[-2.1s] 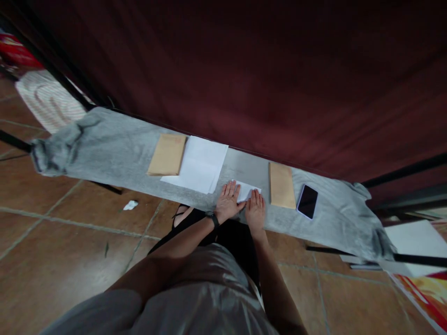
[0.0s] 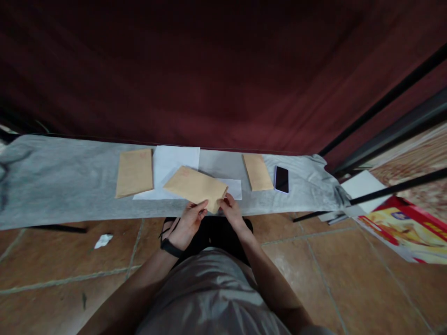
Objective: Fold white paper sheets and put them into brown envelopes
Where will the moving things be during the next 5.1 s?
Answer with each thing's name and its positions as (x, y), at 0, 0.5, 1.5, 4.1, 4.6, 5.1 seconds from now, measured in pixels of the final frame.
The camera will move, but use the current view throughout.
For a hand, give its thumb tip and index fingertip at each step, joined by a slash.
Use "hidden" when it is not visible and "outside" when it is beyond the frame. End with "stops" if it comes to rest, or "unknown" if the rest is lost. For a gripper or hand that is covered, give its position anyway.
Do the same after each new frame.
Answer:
brown envelope: (196, 188) (200, 189) (207, 199) (227, 237) (222, 232) (215, 222)
left hand: (209, 202)/(202, 199) (214, 205)/(210, 207) (213, 212)/(224, 191) (212, 247)/(229, 229) (213, 248)/(226, 224) (210, 233)/(224, 211)
right hand: (219, 199)/(217, 196) (221, 198)/(220, 196) (231, 207)/(230, 203) unknown

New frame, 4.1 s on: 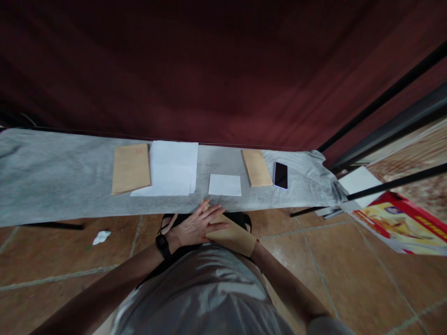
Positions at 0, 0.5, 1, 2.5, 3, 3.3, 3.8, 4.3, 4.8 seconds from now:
brown envelope: (227, 233) (222, 228) (215, 218) (188, 195) (189, 196) (189, 197) (195, 198) (201, 201) (202, 202)
left hand: (212, 243)/(228, 226) (213, 244)/(225, 221) (210, 229)/(223, 208) (192, 208)/(187, 184) (193, 209)/(188, 185) (193, 210)/(188, 186) (199, 212)/(196, 187) (204, 215)/(204, 189) (204, 215)/(206, 190)

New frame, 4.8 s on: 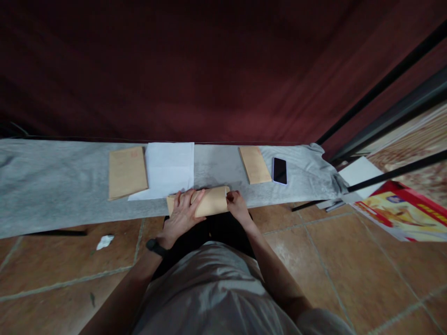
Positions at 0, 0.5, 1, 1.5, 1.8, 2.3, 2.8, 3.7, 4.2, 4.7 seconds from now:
brown envelope: (200, 202) (205, 190) (209, 176) (220, 167) stops
left hand: (203, 216)/(203, 191) (203, 208)/(200, 187) (216, 197)/(214, 195) (215, 182)/(215, 176) (212, 180)/(210, 170) (224, 179)/(225, 170) (228, 167)/(227, 158) (228, 174)/(230, 166) (225, 183)/(228, 174) (224, 195)/(225, 184)
right hand: (226, 200)/(225, 199) (230, 196)/(229, 196) (231, 192)/(230, 192) (238, 187)/(238, 183) (232, 187)/(227, 181) (226, 191)/(222, 184) stops

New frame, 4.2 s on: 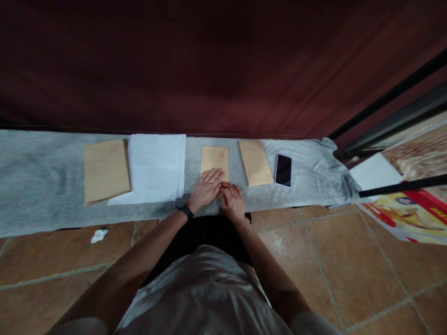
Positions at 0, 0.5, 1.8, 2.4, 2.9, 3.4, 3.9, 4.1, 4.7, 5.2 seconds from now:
left hand: (220, 185)/(224, 174) (218, 200)/(220, 186) (215, 206)/(218, 193) (215, 206)/(218, 193) (215, 206)/(217, 195) (214, 206)/(215, 199) (214, 207)/(215, 198) (212, 207)/(216, 197) (208, 201)/(214, 196) (208, 199)/(214, 195)
right hand: (223, 195)/(218, 190) (223, 195)/(219, 189) (214, 172)/(216, 160) (207, 166)/(213, 154) (199, 176)/(198, 165) (200, 185)/(197, 179) (208, 196)/(201, 190) (210, 200)/(206, 189) (222, 198)/(216, 195) (222, 195)/(219, 193)

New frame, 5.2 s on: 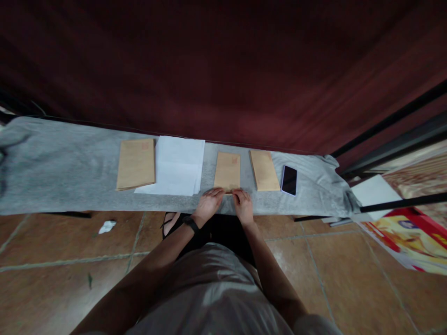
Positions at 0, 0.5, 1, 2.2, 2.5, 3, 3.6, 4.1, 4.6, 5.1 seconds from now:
left hand: (222, 197)/(226, 194) (221, 197)/(226, 192) (222, 200)/(230, 195) (225, 203)/(230, 193) stops
right hand: (235, 195)/(231, 194) (235, 194)/(231, 193) (235, 194)/(232, 192) (229, 204)/(229, 193) (230, 204)/(231, 193) (231, 204)/(231, 193) (231, 204)/(231, 193) (232, 204)/(232, 193) (235, 206)/(236, 195) (227, 204)/(227, 193)

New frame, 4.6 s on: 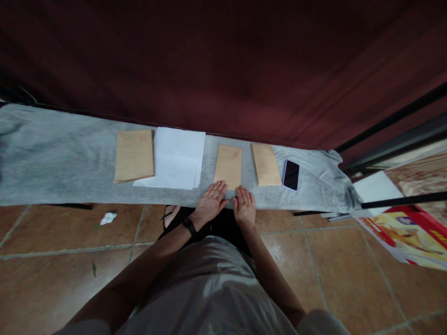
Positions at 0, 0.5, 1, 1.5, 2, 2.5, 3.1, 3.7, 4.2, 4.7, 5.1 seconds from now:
left hand: (227, 201)/(228, 187) (225, 200)/(228, 188) (226, 199)/(228, 187) (236, 195)/(237, 183) (238, 188)/(240, 178) (233, 184)/(235, 174) (225, 184)/(221, 171) (217, 185)/(219, 174) (218, 184)/(218, 170) (220, 189)/(220, 180) (226, 187)/(226, 181)
right hand: (236, 200)/(237, 189) (227, 198)/(228, 187) (232, 199)/(232, 188) stops

